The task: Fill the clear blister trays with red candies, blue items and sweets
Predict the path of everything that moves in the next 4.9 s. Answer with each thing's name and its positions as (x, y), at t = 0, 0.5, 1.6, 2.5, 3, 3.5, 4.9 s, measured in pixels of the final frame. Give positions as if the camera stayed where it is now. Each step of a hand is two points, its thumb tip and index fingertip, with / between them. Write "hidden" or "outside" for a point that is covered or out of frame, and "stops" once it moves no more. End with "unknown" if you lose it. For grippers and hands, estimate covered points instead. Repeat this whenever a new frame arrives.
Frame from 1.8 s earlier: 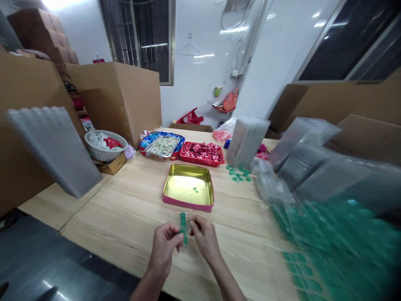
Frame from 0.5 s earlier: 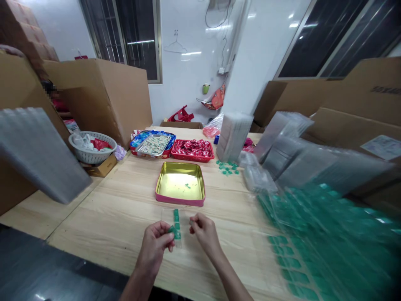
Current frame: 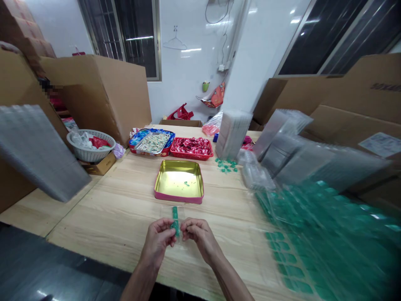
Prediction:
left hand: (177, 230)/(174, 223) (179, 231)/(177, 228) (182, 233)/(178, 233) (181, 233)/(176, 234) unknown
right hand: (186, 228)/(182, 232) (178, 233)/(179, 236) (178, 232)/(177, 234) (190, 223)/(191, 220) (212, 175)/(216, 178) (224, 160)/(225, 162) (181, 247)/(183, 253)

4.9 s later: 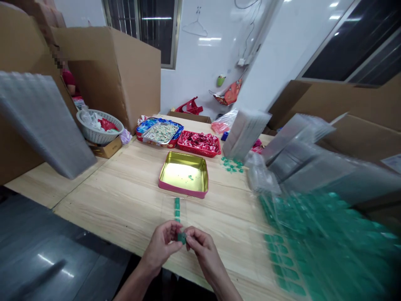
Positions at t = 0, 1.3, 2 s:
left hand: (184, 245)/(184, 229) (176, 226)/(178, 229) (168, 217)/(169, 226)
right hand: (185, 235)/(186, 241) (185, 229)/(180, 230) (180, 228)/(177, 233)

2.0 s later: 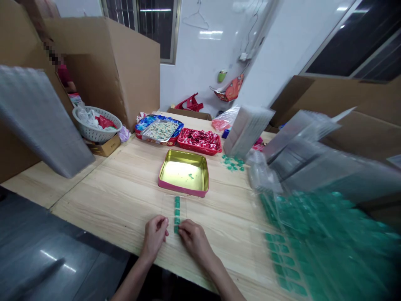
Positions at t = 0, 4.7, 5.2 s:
gold tin tray with pink sides: (184, 172) hidden (200, 117)

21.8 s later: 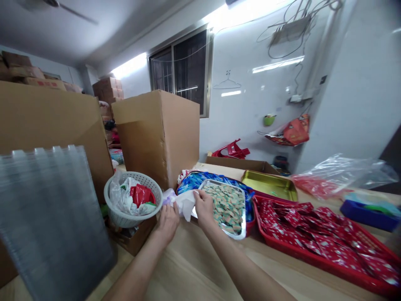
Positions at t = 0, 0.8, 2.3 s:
purple tissue pack: (169, 200) (171, 206) (152, 244)
left hand: (172, 215)/(175, 203) (173, 222)/(177, 212) unknown

